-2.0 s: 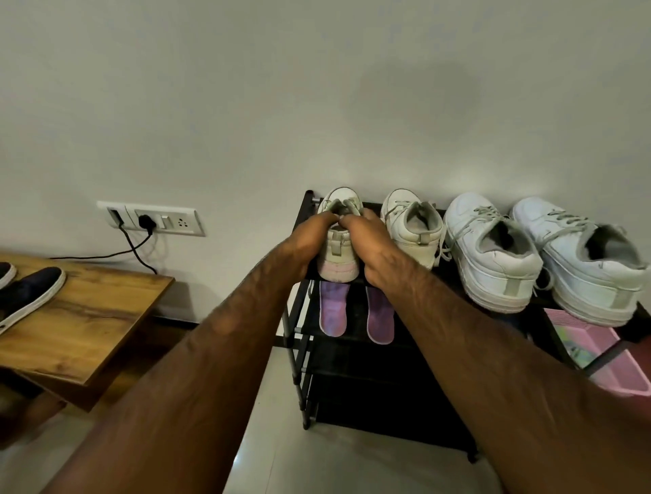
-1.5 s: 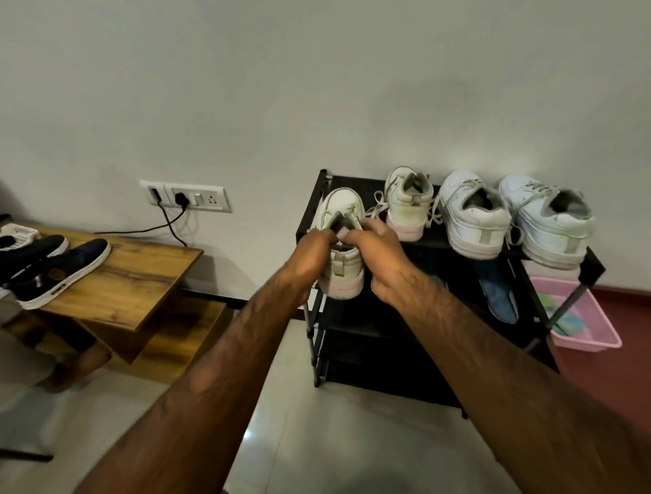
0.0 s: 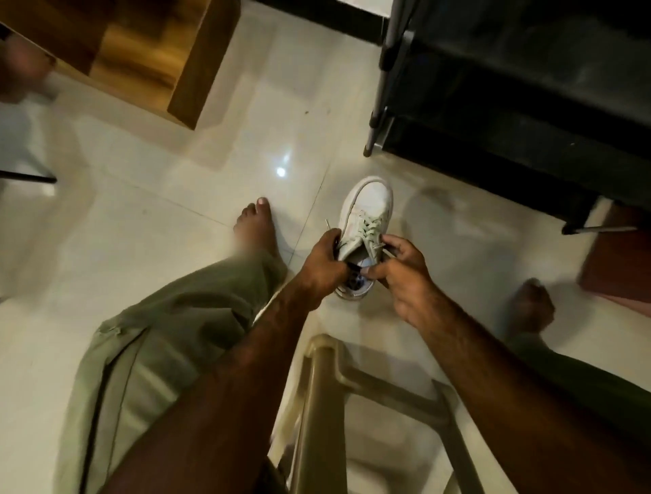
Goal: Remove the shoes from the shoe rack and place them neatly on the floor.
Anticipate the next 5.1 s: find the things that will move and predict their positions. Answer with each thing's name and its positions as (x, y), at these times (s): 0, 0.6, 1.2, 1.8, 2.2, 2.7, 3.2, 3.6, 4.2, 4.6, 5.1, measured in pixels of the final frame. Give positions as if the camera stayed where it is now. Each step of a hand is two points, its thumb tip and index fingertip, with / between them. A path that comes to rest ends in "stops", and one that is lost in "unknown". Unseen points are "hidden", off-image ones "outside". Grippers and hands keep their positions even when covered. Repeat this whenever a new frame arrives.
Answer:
small cream sneaker with pink heel: hidden hidden hidden hidden hidden hidden hidden outside (486, 287) (435, 261) (408, 260)
left hand: (356, 278)/(350, 242) (356, 260)/(359, 242) (386, 266)/(375, 214) unknown
right hand: (363, 278)/(378, 240) (355, 268)/(367, 243) (383, 274)/(387, 238) unknown

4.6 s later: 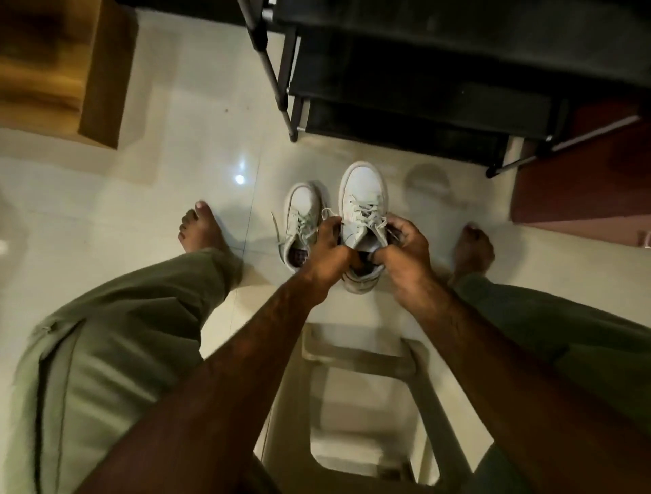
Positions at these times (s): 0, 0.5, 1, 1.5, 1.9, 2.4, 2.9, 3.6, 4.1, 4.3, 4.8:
small cream sneaker with pink heel: (362, 224) (349, 230) (354, 224) stops
large white sneaker: hidden hidden hidden hidden hidden hidden hidden hidden hidden outside (453, 282)
left hand: (364, 263)/(351, 225) (347, 253)/(340, 233) (344, 246)/(344, 234) (363, 244)/(351, 215) (510, 194)/(495, 108) unknown
right hand: (369, 260)/(380, 220) (350, 259)/(361, 233) (356, 257)/(364, 231) (368, 248)/(375, 214) (500, 198)/(522, 109) unknown

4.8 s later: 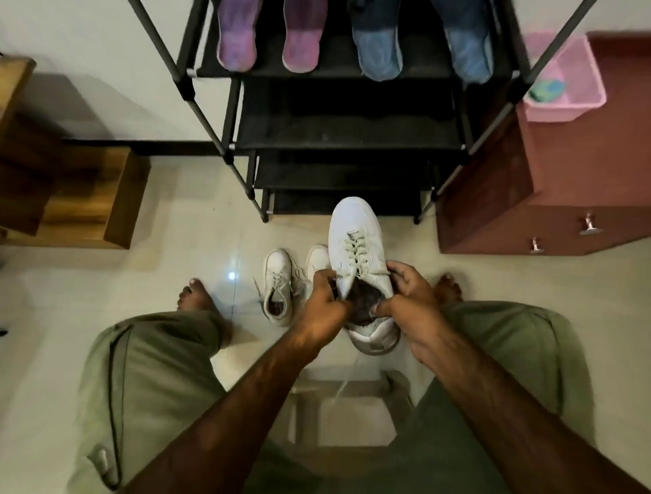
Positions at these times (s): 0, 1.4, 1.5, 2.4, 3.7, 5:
large white sneaker: outside outside outside outside outside (515, 137)
left hand: (354, 308)/(342, 277) (352, 293)/(349, 283) (353, 294)/(346, 284) (363, 239)/(352, 208) outside (522, 166)/(515, 115)
right hand: (377, 315)/(380, 267) (367, 299)/(371, 282) (368, 302)/(369, 283) (389, 243)/(389, 219) outside (559, 169)/(563, 111)

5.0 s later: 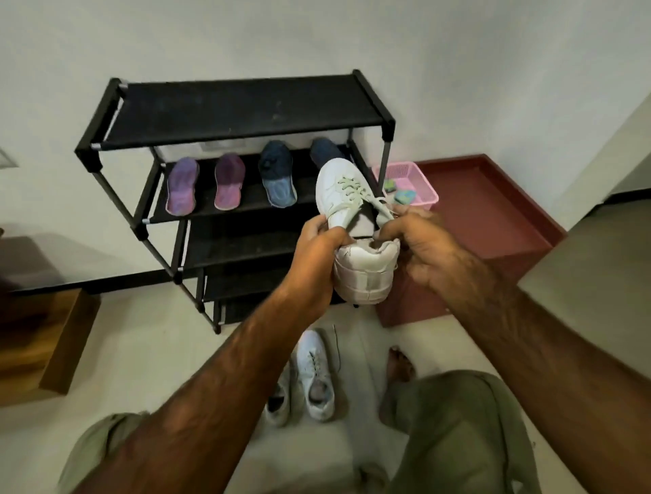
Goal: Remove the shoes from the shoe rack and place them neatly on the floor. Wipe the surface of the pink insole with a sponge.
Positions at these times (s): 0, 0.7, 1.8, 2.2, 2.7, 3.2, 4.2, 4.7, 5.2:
large white sneaker: (356, 230) (357, 327) (346, 354) (335, 355) stops
left hand: (349, 245)/(346, 220) (357, 343)/(346, 324) (342, 381)/(333, 364) (337, 377)/(325, 365) (329, 375)/(327, 361) (307, 335)/(302, 320) (166, 196)/(159, 182) (182, 200)/(174, 187) (181, 214)/(170, 195)
right hand: (376, 244)/(370, 214) (378, 342)/(369, 316) (359, 369)/(354, 357) (346, 373)/(344, 359) (348, 365)/(345, 351) (325, 339)/(320, 322) (186, 186)/(172, 169) (183, 192)/(189, 182) (189, 199)/(194, 191)

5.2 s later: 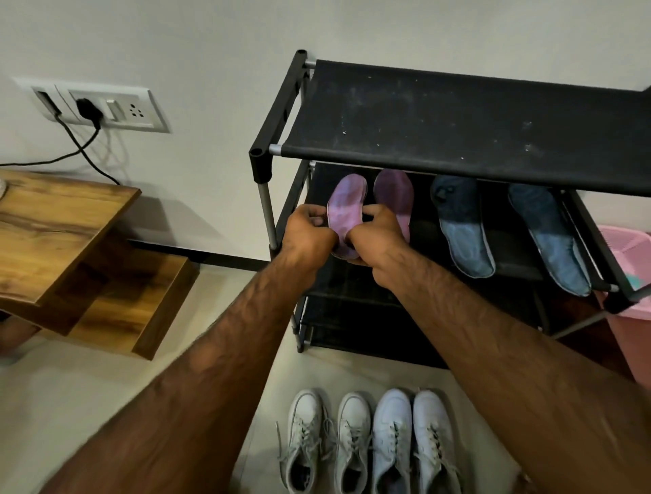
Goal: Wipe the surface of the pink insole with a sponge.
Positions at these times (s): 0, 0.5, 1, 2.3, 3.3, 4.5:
pink-purple insole: (346, 214) (414, 295) (604, 356) (609, 341) (603, 340) outside
pink plastic basket: (626, 267) (626, 267) (626, 267) outside stops
left hand: (335, 247)/(327, 218) (413, 315)/(414, 306) (637, 394)/(617, 380) (649, 367)/(630, 362) (635, 358)/(617, 354) outside
right hand: (349, 229)/(355, 218) (432, 335)/(422, 292) outside/(625, 355) outside (616, 279)/(613, 283) outside

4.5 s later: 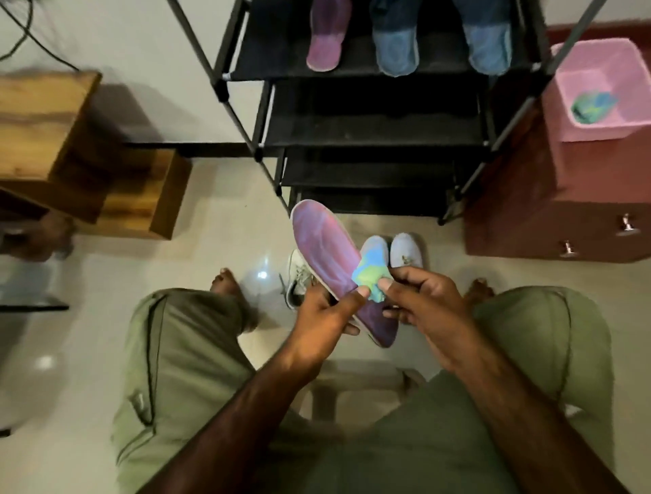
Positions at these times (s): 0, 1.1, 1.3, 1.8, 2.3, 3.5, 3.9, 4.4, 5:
pink-purple insole: (341, 270) (321, 308) (324, 309) (322, 307) (321, 305) (331, 309) (325, 307) (327, 307) (328, 292)
blue-green sponge: (371, 275) (315, 360) (318, 360) (314, 350) (317, 361) (342, 359) (333, 365) (318, 384) (315, 384)
left hand: (361, 286)/(370, 282) (336, 321)/(340, 312) (340, 320)/(343, 313) (337, 316)/(341, 309) (333, 308)/(345, 306) (350, 324)/(350, 315) (341, 315)/(342, 310) (343, 322)/(349, 318) (341, 314)/(348, 291)
right hand: (381, 282)/(375, 276) (355, 331)/(352, 312) (355, 328)/(356, 304) (359, 321)/(363, 307) (355, 332)/(350, 302) (369, 321)/(367, 304) (366, 325)/(361, 308) (357, 334)/(354, 322) (354, 339)/(348, 323)

